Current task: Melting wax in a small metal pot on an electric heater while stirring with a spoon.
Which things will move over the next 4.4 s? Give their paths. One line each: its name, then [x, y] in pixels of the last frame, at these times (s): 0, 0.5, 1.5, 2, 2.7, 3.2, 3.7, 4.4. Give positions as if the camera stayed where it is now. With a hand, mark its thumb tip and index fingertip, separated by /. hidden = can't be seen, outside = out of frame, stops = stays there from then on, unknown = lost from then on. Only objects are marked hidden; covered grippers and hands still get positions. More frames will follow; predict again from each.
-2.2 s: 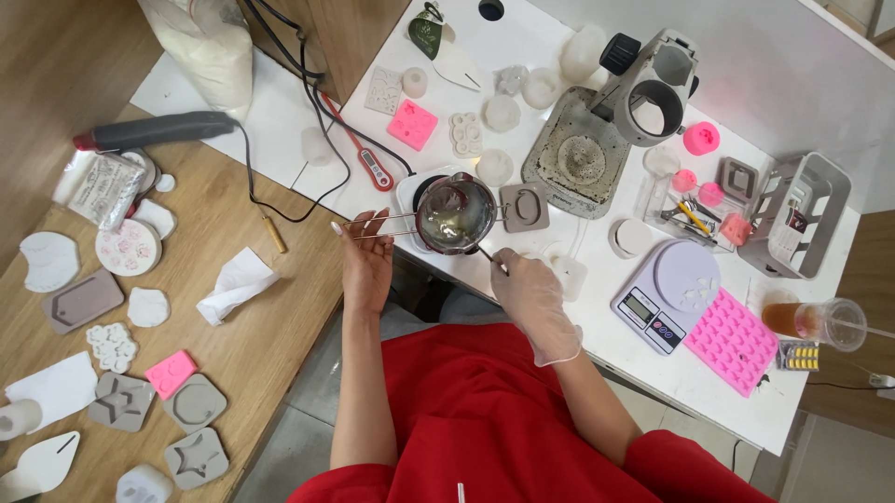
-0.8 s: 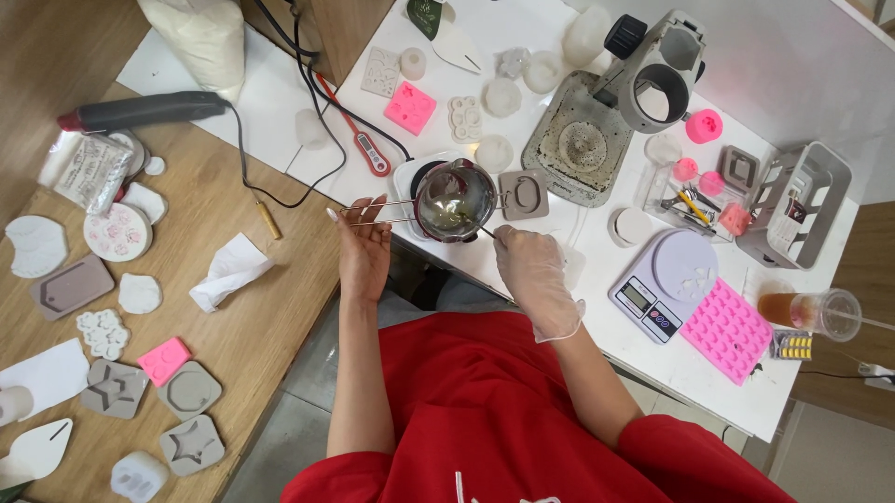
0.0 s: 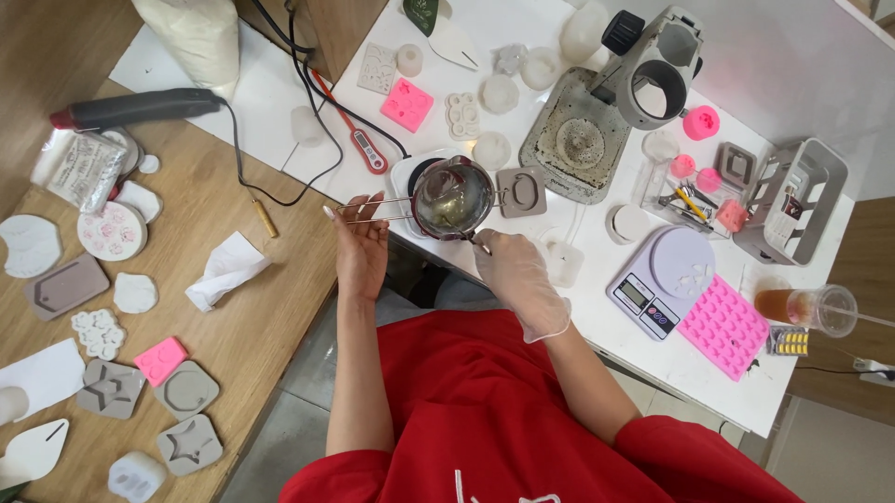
small metal pot with wire handle: [452, 197] [454, 198] [452, 199] [453, 198] [452, 198] [453, 196] [443, 179] [445, 175]
metal stirring spoon: [463, 232] [473, 223] [469, 229] [460, 233] [461, 231] [461, 229] [465, 217] [471, 200]
left hand: [325, 209]/[364, 196] [325, 209]/[364, 197] [322, 208]/[364, 197] [323, 209]/[364, 197] [323, 208]/[364, 195] [323, 206]/[364, 193] [324, 166]/[352, 150] [359, 105]/[378, 107]
right hand: [483, 251]/[478, 242] [490, 242]/[489, 241] [488, 253]/[487, 249] [478, 254]/[478, 251] [475, 252]/[474, 247] [480, 249]/[480, 246] [489, 232]/[488, 228] [491, 227]/[489, 223]

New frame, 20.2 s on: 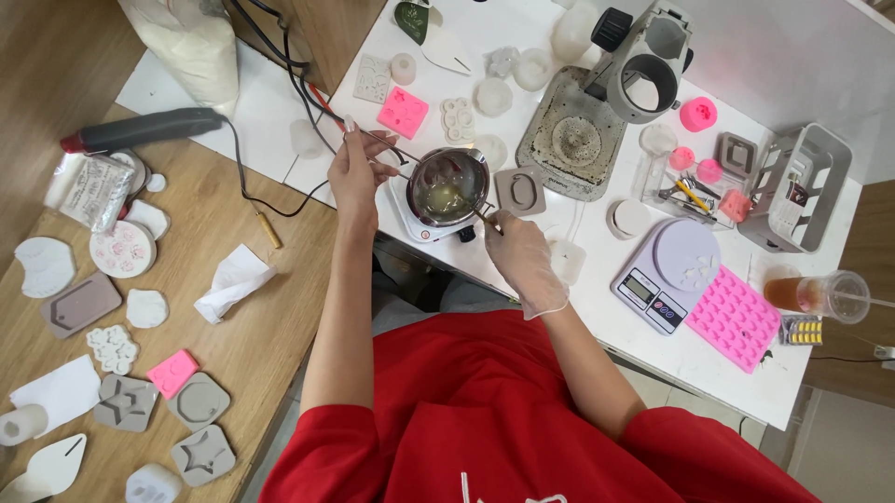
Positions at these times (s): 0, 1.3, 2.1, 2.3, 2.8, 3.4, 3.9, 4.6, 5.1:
small metal pot with wire handle: [447, 187] [448, 184] [445, 182] [436, 178] [436, 172] [441, 178] [443, 182] stops
left hand: [347, 123]/[381, 134] [346, 120]/[380, 133] [342, 121]/[371, 129] [339, 106]/[367, 112] [392, 80]/[388, 75] [409, 84]/[407, 82] [411, 86]/[414, 78] [417, 88]/[420, 83] [418, 89]/[421, 84]

